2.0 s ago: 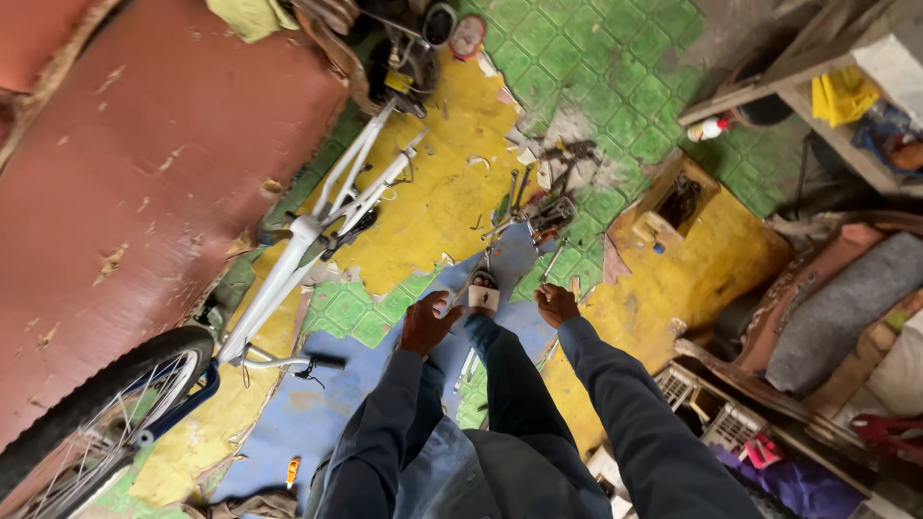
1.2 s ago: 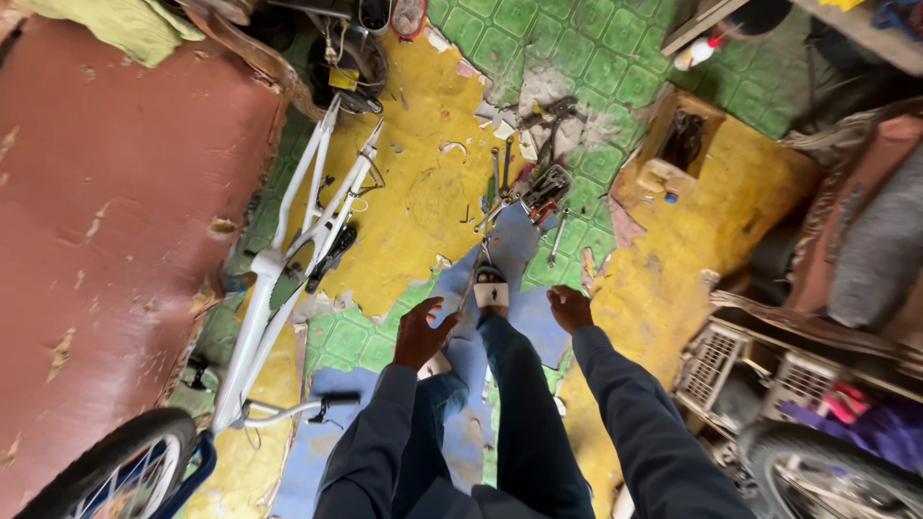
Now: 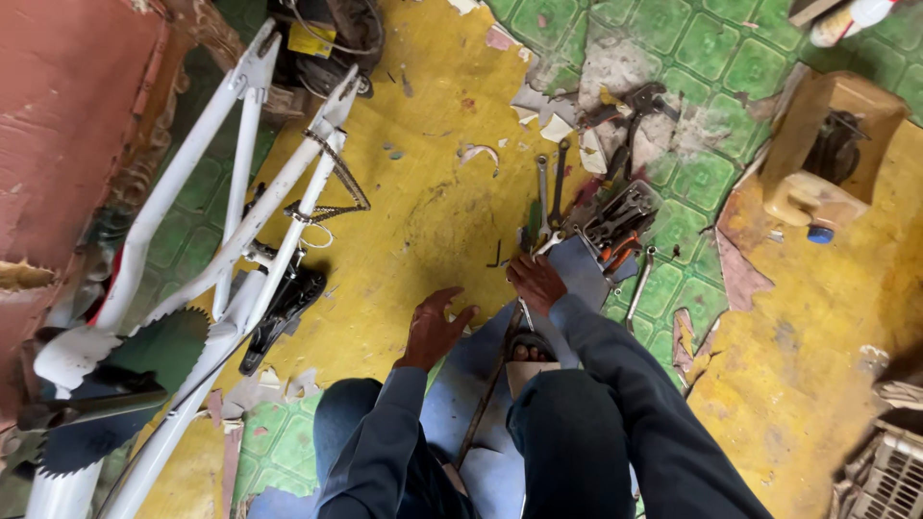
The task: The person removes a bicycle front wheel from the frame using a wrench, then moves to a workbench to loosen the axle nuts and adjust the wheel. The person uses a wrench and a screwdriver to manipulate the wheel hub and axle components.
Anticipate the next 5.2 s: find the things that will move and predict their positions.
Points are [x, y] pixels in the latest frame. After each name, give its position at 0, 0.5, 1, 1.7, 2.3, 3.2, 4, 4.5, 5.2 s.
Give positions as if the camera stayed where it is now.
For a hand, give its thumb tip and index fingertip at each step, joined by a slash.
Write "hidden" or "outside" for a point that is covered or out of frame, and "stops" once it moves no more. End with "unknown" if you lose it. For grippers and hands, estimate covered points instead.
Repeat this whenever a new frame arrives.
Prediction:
small silver wrench: [525, 308] [474, 297] [462, 295] [425, 320] outside hidden hidden hidden hidden
long combination wrench: [637, 288] [637, 288] [637, 288] [637, 288] [477, 118] outside outside outside outside
left hand: [482, 305]/[464, 282] [467, 313]/[454, 290] [452, 307]/[457, 311] [448, 303]/[446, 309] outside/[108, 303] unknown
right hand: [511, 275]/[509, 264] [472, 277]/[477, 273] [571, 310]/[569, 310] [615, 313]/[630, 313] [393, 191]/[366, 129] unknown

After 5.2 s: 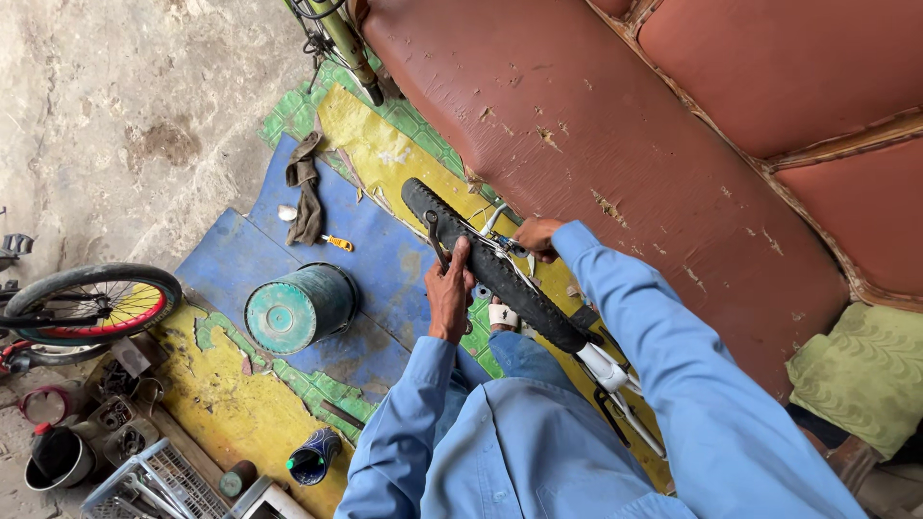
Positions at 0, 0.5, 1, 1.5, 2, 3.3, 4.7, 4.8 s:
small silver wrench: [508, 244] [503, 237] [520, 217] [478, 235] [425, 258] [457, 261] [467, 260] [468, 263]
long combination wrench: [438, 247] [451, 254] [448, 251] [437, 243] [449, 269] [564, 234] [556, 248] [556, 249]
black-tired front wheel of white bicycle: [493, 265] [498, 263] [502, 262] [493, 246] [506, 253] [499, 259] [512, 257] [514, 257]
left hand: [460, 241]/[465, 268] [479, 251]/[481, 275] [477, 251]/[471, 259] [449, 245]/[467, 245] [433, 252]/[462, 248] [482, 250]/[485, 267] [485, 247]/[493, 266] [488, 249]/[498, 268]
right hand: [519, 243]/[516, 253] [513, 239]/[516, 239] [520, 226]/[523, 234] [454, 257]/[455, 261] [449, 265]/[450, 259] [542, 239]/[542, 232] [562, 251]/[563, 244] [560, 254]/[562, 240]

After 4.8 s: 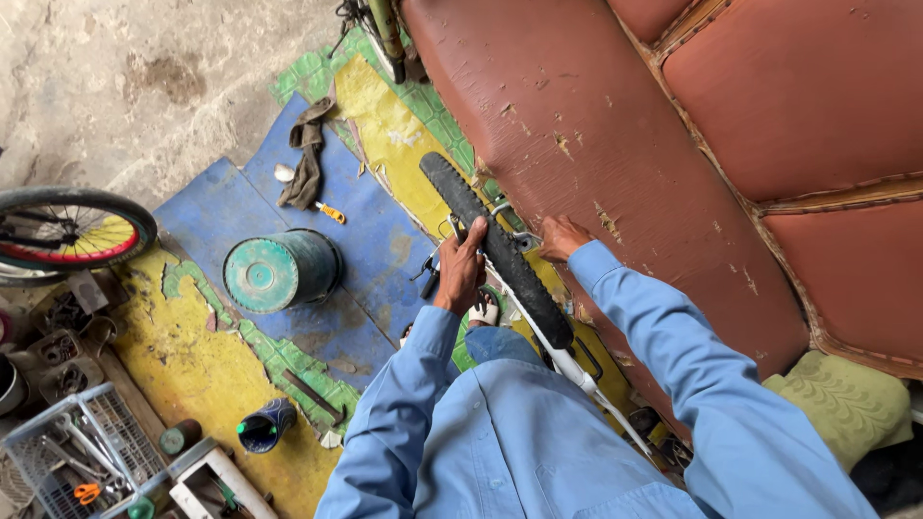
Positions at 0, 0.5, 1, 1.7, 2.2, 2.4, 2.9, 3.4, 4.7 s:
small silver wrench: [457, 231] [457, 232] [467, 236] [478, 248] [478, 254] [477, 253] [472, 250] [472, 250] [462, 255]
long combination wrench: [539, 241] [544, 257] [545, 248] [544, 246] [542, 249] [545, 249] [548, 234] [540, 211] [539, 259]
left hand: [479, 219]/[484, 242] [481, 223]/[481, 247] [492, 229]/[490, 252] [505, 245]/[505, 260] [508, 251]/[506, 260] [503, 251]/[499, 268] [500, 245]/[500, 259] [499, 247]/[499, 256] [488, 246]/[487, 262]
right hand: [543, 246]/[547, 234] [552, 268]/[547, 253] [548, 259]/[541, 243] [552, 255]/[546, 242] [545, 257]/[546, 248] [550, 253]/[549, 247] [543, 236]/[550, 233] [528, 224]/[520, 208] [532, 255]/[537, 255]

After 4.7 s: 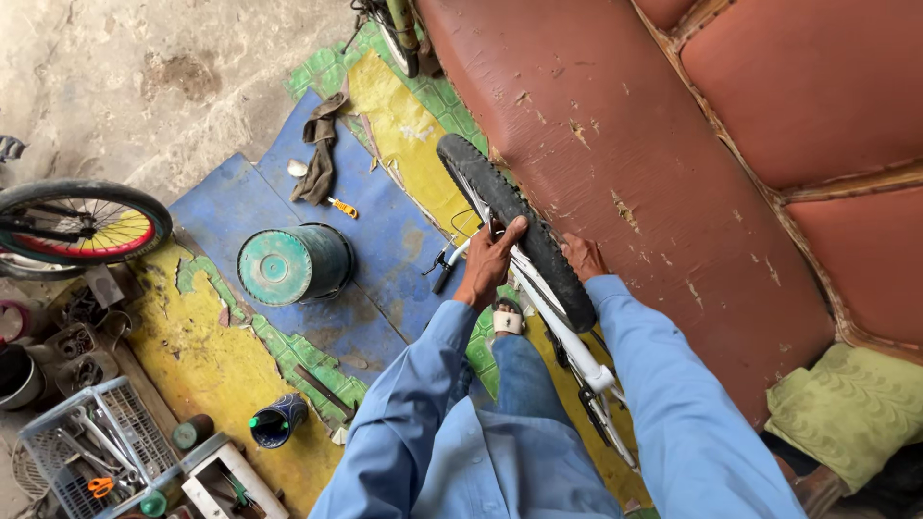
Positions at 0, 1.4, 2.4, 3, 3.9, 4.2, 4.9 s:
small silver wrench: [492, 231] [514, 241] [506, 240] [515, 249] [511, 242] [514, 244] [493, 243]
long combination wrench: [564, 242] [561, 179] [570, 239] [563, 230] [581, 184] [569, 177] [560, 240]
left hand: [519, 221]/[516, 239] [546, 238]/[542, 243] [534, 232]/[532, 247] [545, 245]/[540, 247] [540, 237]/[537, 247] [544, 240]/[534, 239] [524, 235]/[519, 247]
right hand: [558, 238]/[562, 238] [546, 198]/[538, 181] [571, 238]/[566, 227] [572, 236]/[562, 216] [549, 198]/[548, 196] [545, 199]/[524, 168] [564, 243]/[559, 233]

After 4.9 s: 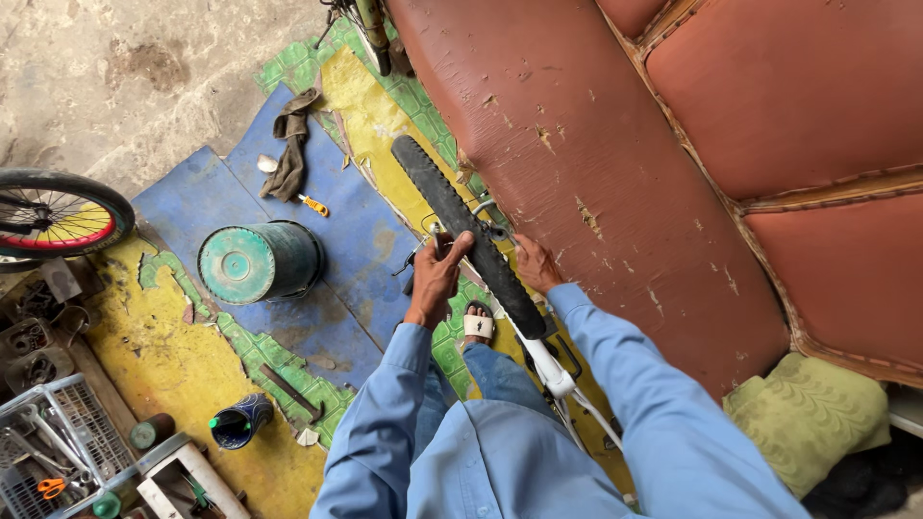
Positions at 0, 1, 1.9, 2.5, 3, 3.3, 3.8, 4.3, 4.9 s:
long combination wrench: [515, 241] [526, 237] [535, 214] [513, 210] [536, 234] [528, 227] [519, 237] [527, 239] [523, 316]
left hand: [466, 235]/[464, 247] [448, 248]/[445, 248] [449, 250]/[448, 254] [448, 249]/[447, 252] [449, 250]/[448, 251] [448, 251]/[447, 251] [450, 249]/[450, 249] [435, 249]/[440, 258] [440, 260]/[443, 247]
right hand: [518, 244]/[514, 233] [526, 237]/[525, 230] [507, 212]/[509, 216] [503, 219]/[499, 214] [519, 235]/[520, 230] [509, 221]/[509, 224] [519, 238]/[515, 226] [515, 231]/[517, 236] [515, 315]/[510, 314]

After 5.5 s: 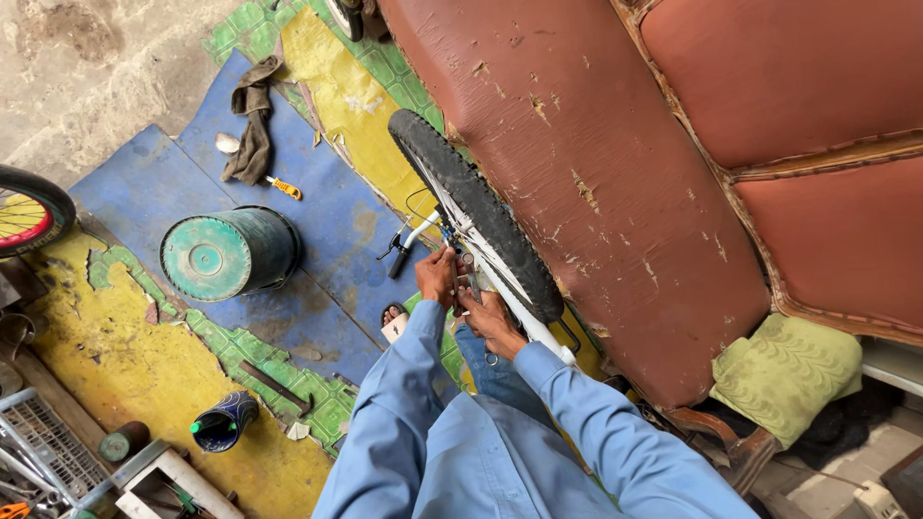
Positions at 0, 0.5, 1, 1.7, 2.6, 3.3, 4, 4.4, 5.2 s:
small silver wrench: [446, 248] [454, 267] [457, 262] [452, 248] [454, 253] [435, 253] [415, 232] [429, 241] [401, 234]
long combination wrench: [477, 298] [478, 298] [475, 298] [477, 287] [528, 268] [528, 270] [527, 270] [526, 270] [532, 279]
black-tired front wheel of white bicycle: [476, 216] [476, 216] [476, 216] [476, 216] [465, 204] stops
left hand: [452, 244]/[451, 238] [449, 249]/[449, 241] [452, 246]/[453, 241] [474, 268]/[452, 228] [468, 245]/[457, 255] [455, 242]/[446, 250] [430, 223]/[437, 233] [445, 238]/[441, 240] [415, 225]/[424, 227]
right hand: [461, 291]/[459, 304] [462, 282]/[455, 293] [457, 280]/[456, 297] [454, 289]/[463, 297] [500, 278]/[516, 245] [501, 279]/[516, 251] [499, 275]/[515, 249] [500, 278]/[516, 249] [504, 285]/[523, 260]

